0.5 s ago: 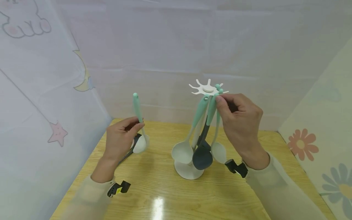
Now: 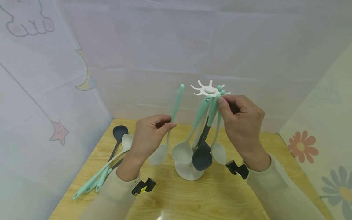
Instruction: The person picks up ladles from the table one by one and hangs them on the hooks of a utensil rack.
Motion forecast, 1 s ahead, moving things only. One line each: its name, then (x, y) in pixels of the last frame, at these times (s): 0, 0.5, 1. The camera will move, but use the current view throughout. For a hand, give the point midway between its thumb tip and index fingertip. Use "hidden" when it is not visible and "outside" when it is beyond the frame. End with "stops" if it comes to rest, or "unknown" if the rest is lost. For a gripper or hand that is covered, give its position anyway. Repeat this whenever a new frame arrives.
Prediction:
white ladle with mint handle: (171, 126) (179, 127) (183, 127)
left hand: (178, 123) (187, 125) (192, 125)

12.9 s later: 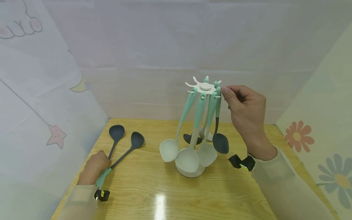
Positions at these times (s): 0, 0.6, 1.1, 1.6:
dark ladle with mint handle: (111, 155) (116, 154) (121, 144) hidden
left hand: (109, 163) (121, 156) (129, 145) unknown

